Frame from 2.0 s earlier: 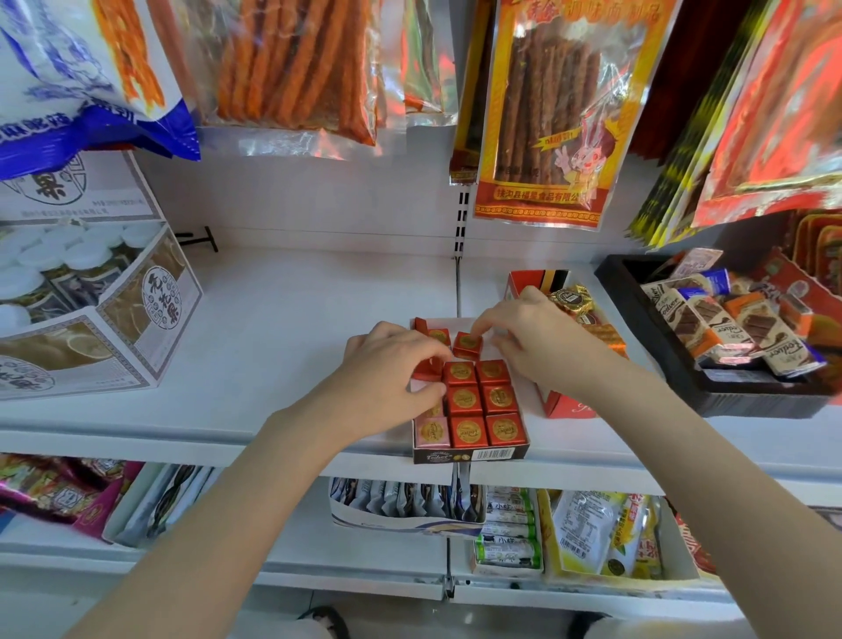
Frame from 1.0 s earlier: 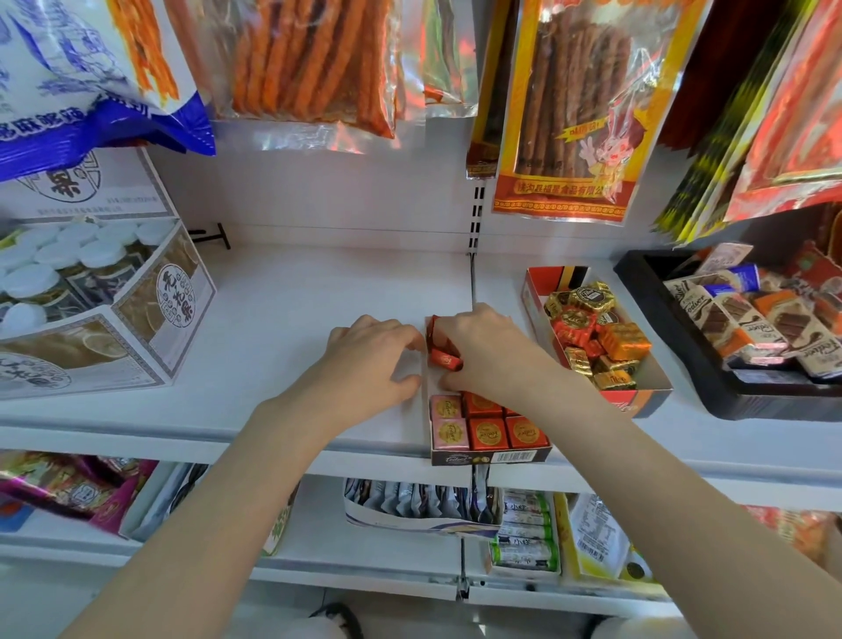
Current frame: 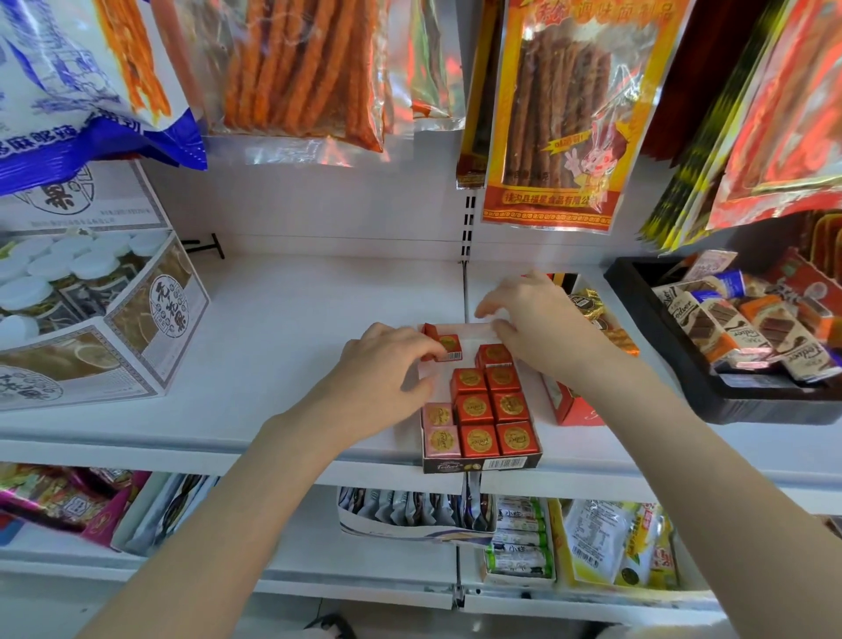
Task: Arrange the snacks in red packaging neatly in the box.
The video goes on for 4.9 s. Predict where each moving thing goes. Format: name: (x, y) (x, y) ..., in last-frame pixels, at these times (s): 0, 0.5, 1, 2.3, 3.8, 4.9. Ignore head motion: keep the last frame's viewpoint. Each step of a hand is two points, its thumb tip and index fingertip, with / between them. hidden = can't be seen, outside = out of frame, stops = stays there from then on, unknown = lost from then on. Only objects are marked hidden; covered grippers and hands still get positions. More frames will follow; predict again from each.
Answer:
red cube candy with gold seal: (449, 345) (456, 346) (459, 338) hidden (468, 360) (468, 357)
red cube candy with gold seal: (430, 332) (430, 332) (430, 332) (436, 340) (518, 316) (501, 352)
left hand: (436, 369)/(452, 342) (415, 365)/(432, 343) (416, 366)/(434, 345) (411, 367)/(430, 344) (459, 334)/(467, 334) (457, 349)/(464, 332)
right hand: (493, 310)/(470, 309) (441, 354)/(440, 336) (446, 311)/(464, 334) (436, 349)/(432, 334) (514, 310)/(512, 284) (492, 348)/(473, 333)

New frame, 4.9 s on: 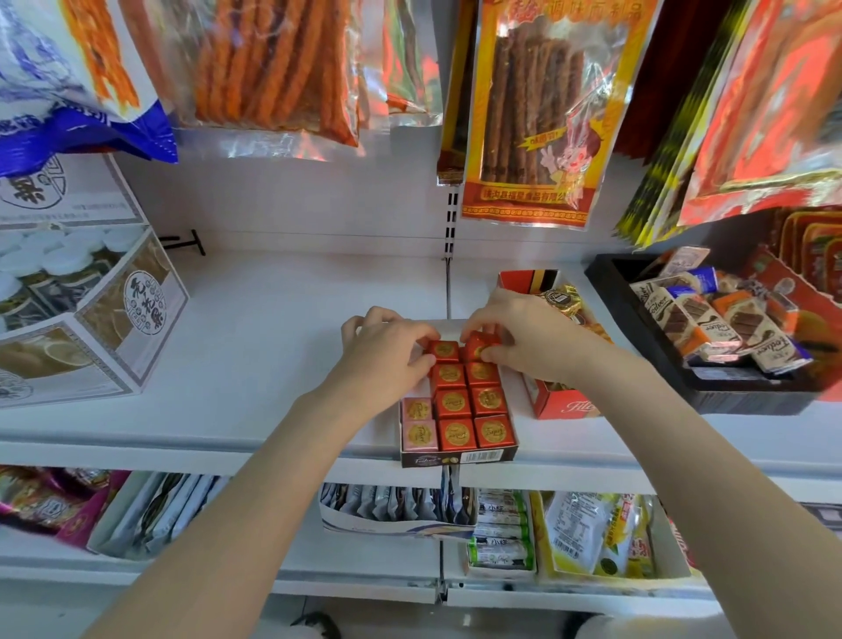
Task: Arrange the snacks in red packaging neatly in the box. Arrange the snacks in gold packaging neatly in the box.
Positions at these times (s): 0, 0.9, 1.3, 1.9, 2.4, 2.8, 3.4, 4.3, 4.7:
white and black cardboard candy tray: (455, 397) (455, 397) (455, 397) (456, 400) (421, 361) (372, 319) stops
red cube candy with gold seal: (479, 347) (476, 350) (402, 286) stops
gold foil chocolate: hidden hidden hidden hidden hidden hidden (561, 303) (548, 344) (605, 359)
orange foil chocolate: (588, 343) (588, 343) (588, 343) (588, 343) (588, 343) (588, 343) (588, 343) (588, 343) (563, 406)
left hand: (437, 345)/(445, 327) (427, 349)/(448, 314) (421, 339)/(442, 304) (449, 446)/(449, 362) (415, 415)/(395, 319) (358, 358)/(330, 296) (485, 366)/(489, 313) (526, 355)/(532, 330) (584, 435)/(576, 362)
right hand: (472, 343)/(453, 328) (463, 332)/(463, 332) (479, 323)/(465, 307) (493, 426)/(489, 378) (450, 402)/(444, 332) (399, 346)/(411, 295) (601, 326)/(592, 300) (546, 355)/(515, 316) (593, 381)/(596, 339)

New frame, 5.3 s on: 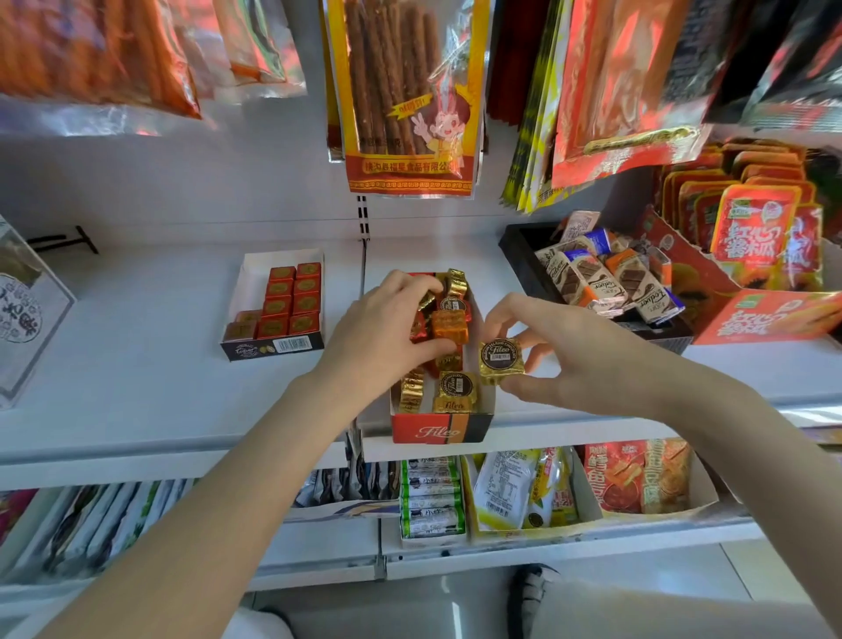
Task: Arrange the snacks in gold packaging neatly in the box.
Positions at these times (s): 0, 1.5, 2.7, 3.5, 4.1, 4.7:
gold foil chocolate: (500, 358) (459, 379) (464, 395) stops
gold foil chocolate: (455, 391) (398, 363) (397, 363) (465, 335) (473, 343) (473, 346)
gold foil chocolate: (412, 390) (412, 390) (412, 390) (418, 366) (426, 370) (432, 372)
orange foil chocolate: (450, 327) hidden (429, 341) (435, 336) (440, 331) (440, 331)
left hand: (463, 345)/(448, 286) (402, 331)/(418, 333) (409, 365)/(408, 328) (429, 379)/(452, 344) (426, 386)/(453, 346) (433, 376)/(448, 343)
right hand: (489, 379)/(480, 335) (445, 395)/(428, 349) (431, 359)/(421, 333) (465, 361)/(439, 320) (471, 365)/(456, 320) (474, 364)/(447, 338)

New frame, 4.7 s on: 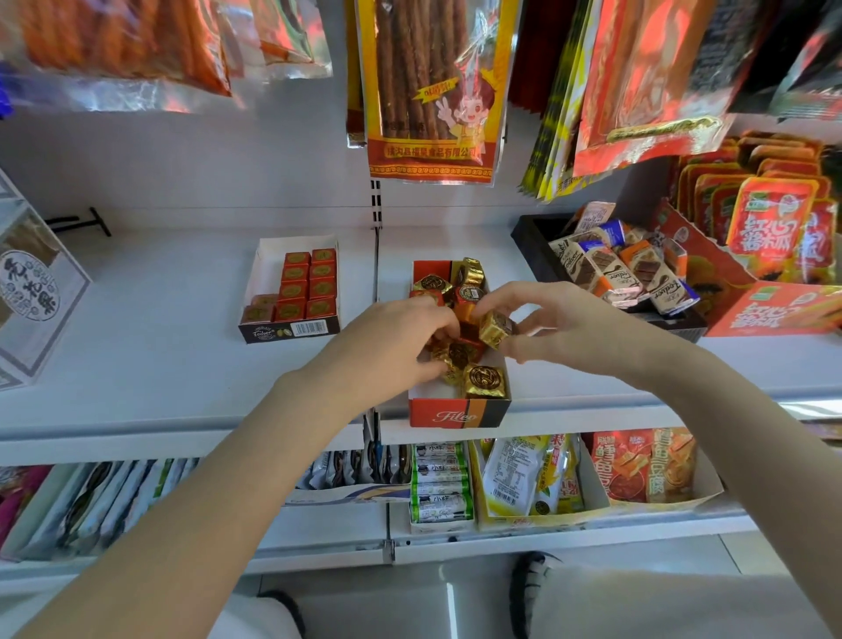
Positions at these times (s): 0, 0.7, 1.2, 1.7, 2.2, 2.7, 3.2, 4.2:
gold foil chocolate: (496, 329) (508, 336) (505, 324) (477, 328) (476, 345) stops
gold foil chocolate: (450, 357) (465, 350) (476, 356) hidden hidden hidden hidden hidden
orange foil chocolate: (467, 304) (467, 304) (467, 304) (467, 304) (467, 304) (468, 308) (403, 374) (398, 379)
left hand: (451, 361)/(466, 329) (451, 330)/(468, 322) (470, 347)/(469, 335) (457, 352)/(459, 331) (471, 375)/(464, 333) (460, 346)/(462, 334) (411, 355)/(421, 337) (413, 358)/(420, 340)
right hand: (494, 348)/(468, 322) (503, 358)/(474, 329) (502, 329)/(479, 314) (473, 349)/(470, 316) (482, 351)/(484, 352) (470, 320)/(453, 278) (431, 383)/(429, 366) (435, 384)/(426, 377)

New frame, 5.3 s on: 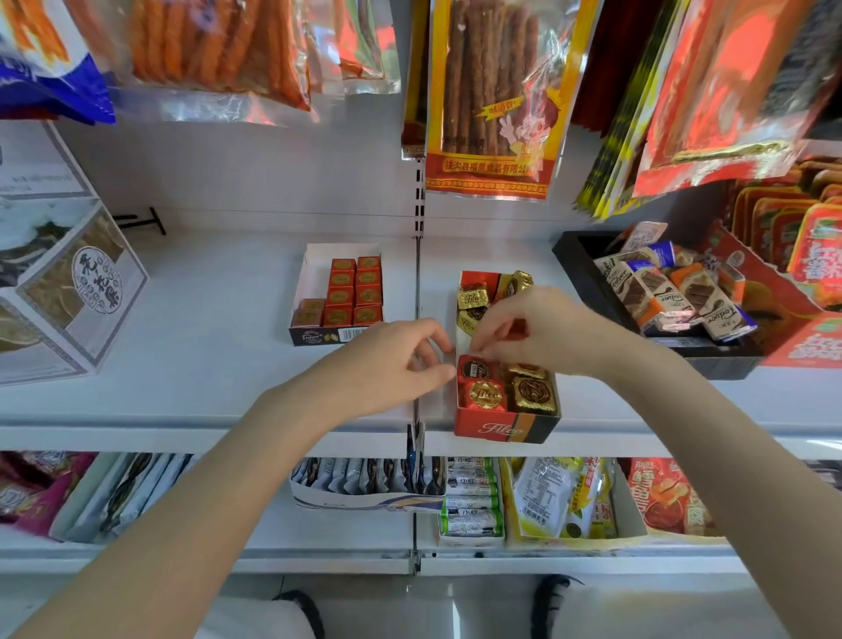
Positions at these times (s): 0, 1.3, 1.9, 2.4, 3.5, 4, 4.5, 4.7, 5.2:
red foil chocolate: (476, 370) (487, 354) stops
gold foil chocolate: hidden (509, 340) (509, 340) (509, 340) (508, 330) (517, 356) (517, 356) (513, 347) (515, 344)
left hand: (459, 367)/(462, 347) (479, 332)/(485, 307) (491, 349)/(505, 339) (469, 337)/(483, 319) (489, 361)/(491, 336) (486, 359)/(481, 346) (490, 354)/(495, 335) (497, 362)/(501, 345) (496, 359)/(502, 324)
right hand: (480, 351)/(469, 350) (530, 315)/(512, 326) (517, 314)/(492, 295) (513, 326)/(506, 300) (504, 333)/(496, 306) (504, 327)/(482, 300) (514, 314)/(500, 319) (488, 351)/(491, 342) (525, 292)/(516, 288)

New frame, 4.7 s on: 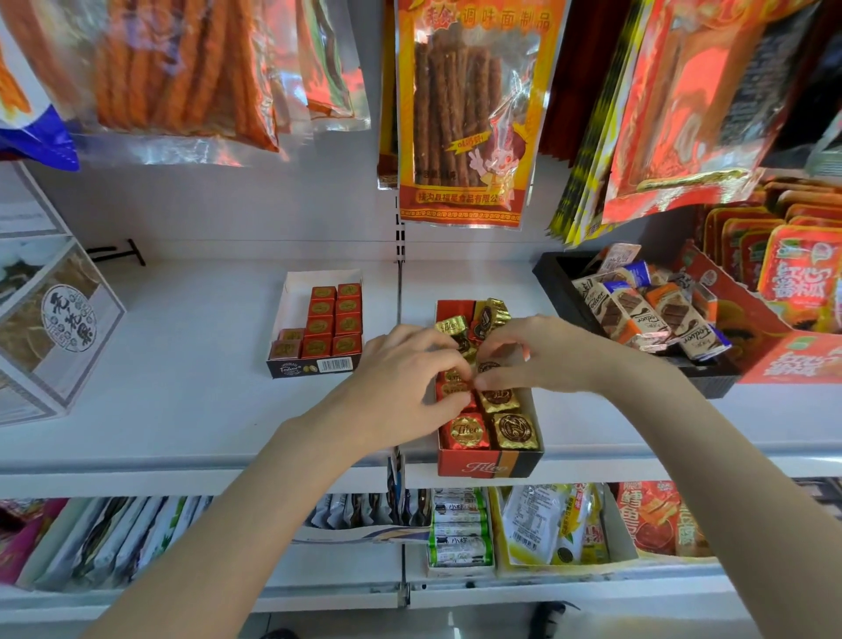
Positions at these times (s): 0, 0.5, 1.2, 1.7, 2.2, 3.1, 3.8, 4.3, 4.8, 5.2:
gold foil chocolate: (489, 318) (489, 320) (520, 310) (505, 350) (503, 366) hidden hidden (493, 365) stops
left hand: (475, 391)/(480, 373) (473, 389)/(479, 351) (503, 429)/(490, 405) (504, 430)/(495, 400) (498, 431)/(497, 407) (488, 425)/(490, 380) (510, 428)/(488, 397) (472, 439)/(474, 372) (464, 428)/(472, 376) (470, 424)/(475, 374)
right hand: (467, 379)/(471, 368) (502, 319)/(493, 315) (510, 316)/(500, 300) (483, 318)/(497, 328) (475, 355)/(484, 362) (494, 382)/(472, 399) (499, 394)/(478, 374) (482, 387)/(467, 404) (497, 340)/(471, 358) (486, 357)/(461, 376)

